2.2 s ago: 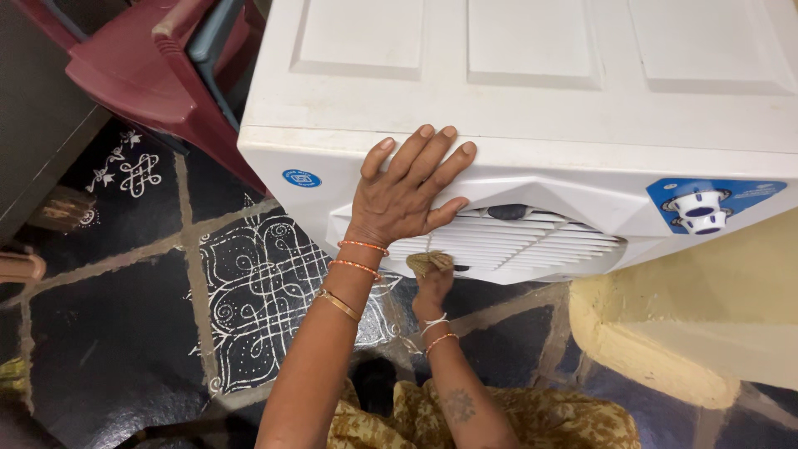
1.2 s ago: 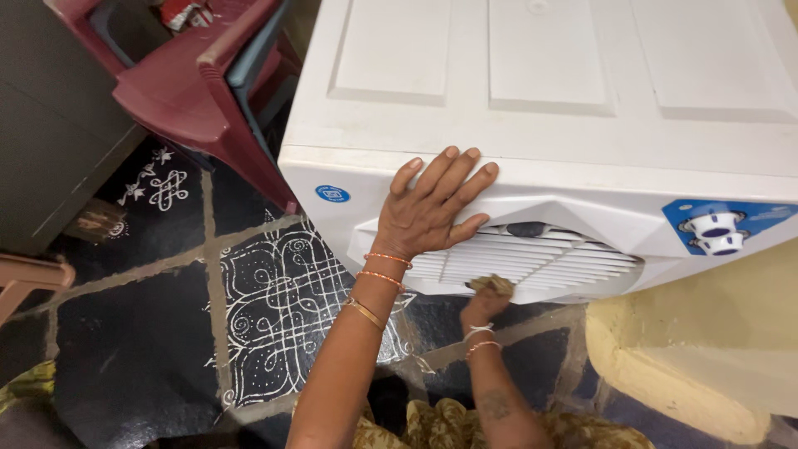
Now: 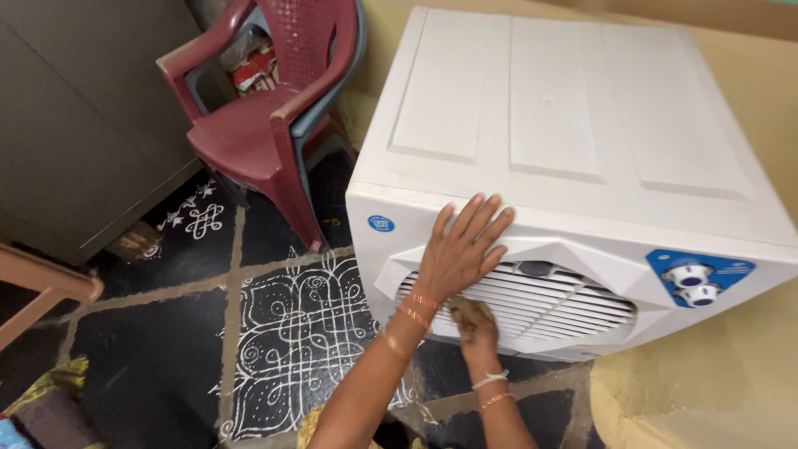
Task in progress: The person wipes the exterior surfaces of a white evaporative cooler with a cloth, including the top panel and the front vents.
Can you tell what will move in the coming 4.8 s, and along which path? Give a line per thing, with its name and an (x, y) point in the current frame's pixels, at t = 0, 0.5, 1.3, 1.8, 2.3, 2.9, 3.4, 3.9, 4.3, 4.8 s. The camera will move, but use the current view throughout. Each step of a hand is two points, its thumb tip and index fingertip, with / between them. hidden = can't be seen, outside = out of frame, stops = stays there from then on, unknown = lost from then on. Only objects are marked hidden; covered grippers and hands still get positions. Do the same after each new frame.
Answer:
olive-tan cleaning cloth: (464, 309) (491, 301) (459, 289) (519, 281) (421, 274) (585, 306) (463, 294) (457, 300) (574, 325) (474, 314)
left hand: (501, 246)/(508, 212) (475, 316)/(470, 307) (479, 290)/(461, 287) (483, 293)/(492, 290) (403, 285)/(409, 282) (495, 313)/(494, 311) (425, 311)/(433, 311) (440, 310)/(441, 307) (514, 342)/(517, 341) (436, 307)/(439, 305)
right hand: (470, 304)/(468, 302) (498, 299)/(503, 291) (481, 294)/(474, 281) (511, 281)/(527, 275) (413, 296)/(407, 287) (585, 323)/(585, 321) (441, 291)/(457, 279) (456, 289)/(460, 286) (580, 319)/(586, 314) (470, 296)/(466, 295)

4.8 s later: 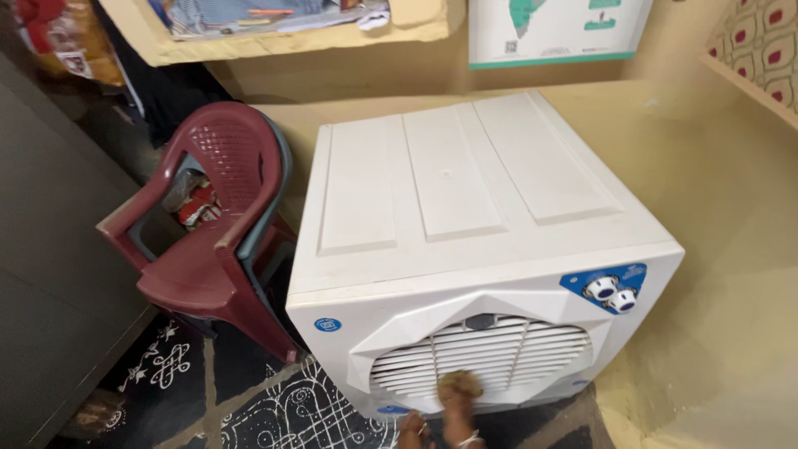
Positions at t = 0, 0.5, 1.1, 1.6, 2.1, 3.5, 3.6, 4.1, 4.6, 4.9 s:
olive-tan cleaning cloth: (459, 385) (413, 351) (527, 326) (519, 331) (517, 323) (493, 328) (485, 328) (447, 342) (443, 340) (453, 338)
left hand: (421, 390)/(425, 386) (395, 382)/(399, 376) (394, 326)/(371, 286) (392, 330)/(365, 277) stops
right hand: (449, 369)/(447, 368) (421, 344)/(417, 345) (519, 330)/(533, 320) (509, 340)/(516, 319) (496, 326)/(497, 320) (469, 341)/(474, 319) (468, 344)/(471, 325) (445, 344)/(445, 322) (428, 356)/(430, 334) (441, 350)/(442, 332)

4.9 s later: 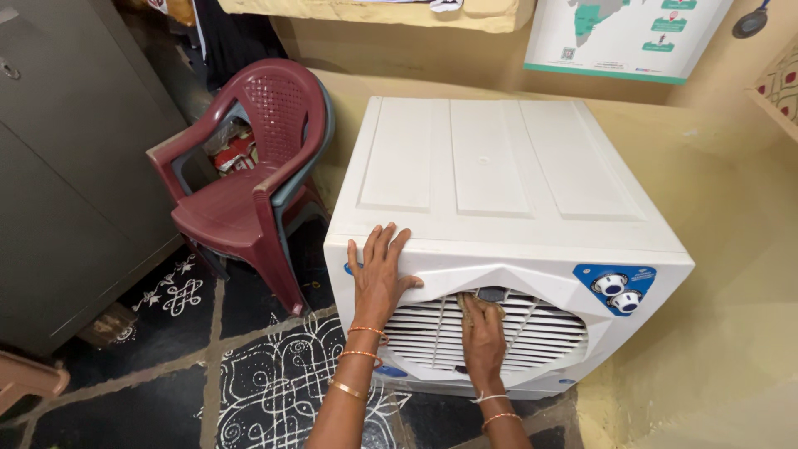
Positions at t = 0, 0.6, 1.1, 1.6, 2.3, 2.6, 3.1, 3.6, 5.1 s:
olive-tan cleaning cloth: (475, 306) (440, 308) (420, 311) (427, 311) (554, 233) (504, 242) (406, 245) (601, 234) (618, 220)
right hand: (462, 314)/(466, 298) (432, 314)/(438, 302) (414, 319)/(413, 306) (424, 327)/(423, 311) (540, 259)/(545, 243) (484, 283)/(487, 228) (382, 255)/(396, 215) (595, 253)/(576, 236) (600, 220)/(610, 205)

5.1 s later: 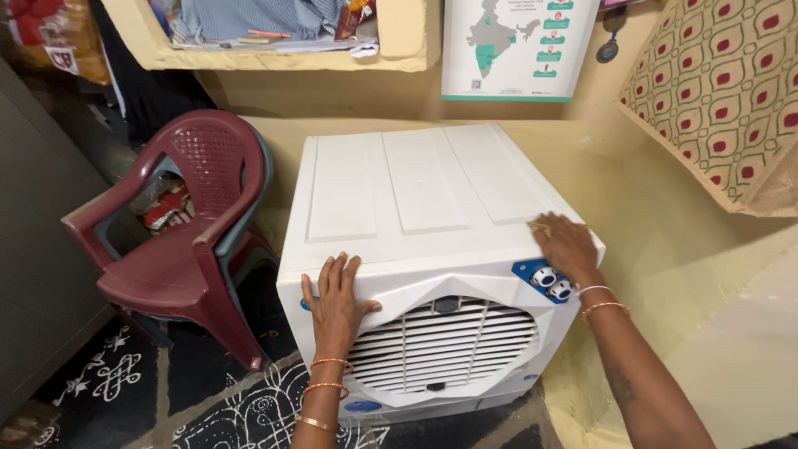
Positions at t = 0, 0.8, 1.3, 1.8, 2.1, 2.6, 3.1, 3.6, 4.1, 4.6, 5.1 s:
olive-tan cleaning cloth: (549, 228) (390, 262) (549, 234) (486, 242) (421, 250) (427, 267) (466, 254) (426, 256) (356, 260) (341, 274) (393, 265)
left hand: (381, 312)/(356, 262) (383, 312)/(355, 260) (382, 314)/(355, 261) (380, 312)/(354, 260) (378, 311)/(352, 261) (422, 284)/(425, 251) (475, 269)/(476, 247) (421, 278)/(428, 250) (355, 286)/(357, 259) (341, 286)/(342, 260) (403, 286)/(398, 252)
right hand: (535, 231)/(540, 216) (375, 273)/(376, 249) (538, 239)/(535, 228) (459, 246)/(465, 233) (388, 258)/(401, 242) (434, 289)/(429, 246) (483, 277)/(478, 240) (429, 285)/(427, 241) (362, 291)/(355, 244) (350, 287)/(337, 243) (407, 282)/(393, 237)

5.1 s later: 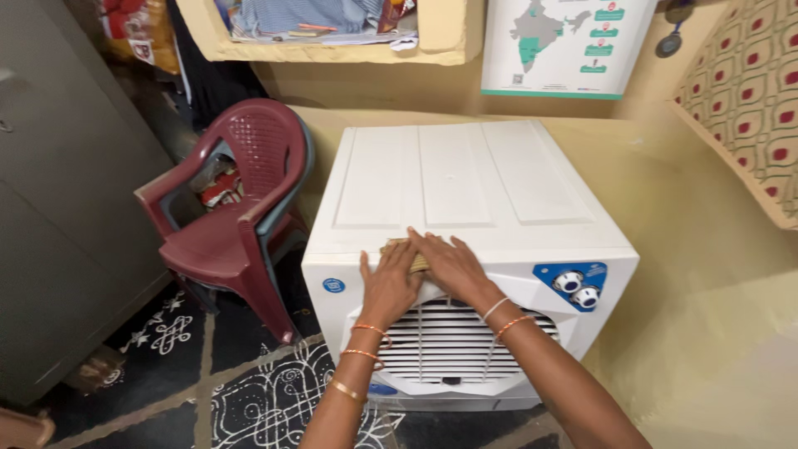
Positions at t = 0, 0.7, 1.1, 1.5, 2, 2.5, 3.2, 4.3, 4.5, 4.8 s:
olive-tan cleaning cloth: (409, 256) (592, 253) (570, 256) (491, 260) (399, 259) (330, 261) (347, 251) (588, 244) (595, 238) (491, 250)
left hand: (417, 278)/(415, 244) (560, 284)/(565, 253) (539, 285)/(547, 242) (481, 274)/(495, 241) (395, 283)/(385, 244) (347, 288)/(308, 239) (346, 287)/(347, 247) (406, 288)/(399, 249) (406, 289)/(397, 249) (406, 291)/(396, 242)
right hand: (422, 273)/(411, 229) (621, 277)/(610, 243) (568, 274)/(577, 243) (490, 276)/(491, 244) (400, 279)/(404, 247) (329, 280)/(327, 244) (350, 282)/(342, 261) (592, 261)/(596, 235) (592, 250)/(603, 230) (486, 266)/(492, 239)

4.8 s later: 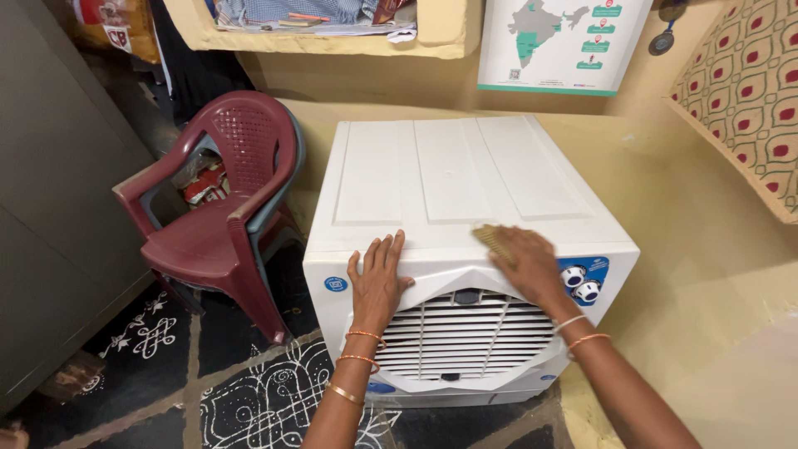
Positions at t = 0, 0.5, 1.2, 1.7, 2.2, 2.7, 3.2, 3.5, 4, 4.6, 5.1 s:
olive-tan cleaning cloth: (495, 241) (362, 258) (347, 264) (464, 291) (524, 278) (427, 286) (539, 241) (398, 250) (519, 236) (456, 224) (357, 219)
left hand: (411, 283)/(401, 234) (360, 279)/(353, 241) (354, 314)/(335, 255) (387, 306)/(377, 252) (396, 294)/(375, 245) (396, 294)/(377, 244) (398, 293)/(376, 244) (395, 294)/(369, 244) stops
right hand: (491, 256)/(496, 229) (361, 276)/(358, 243) (347, 299)/(331, 286) (484, 299)/(451, 289) (516, 301)/(521, 269) (446, 300)/(419, 278) (532, 252)/(542, 230) (392, 270)/(390, 245) (519, 246)/(525, 229) (449, 235)/(448, 219) (348, 230)/(346, 218)

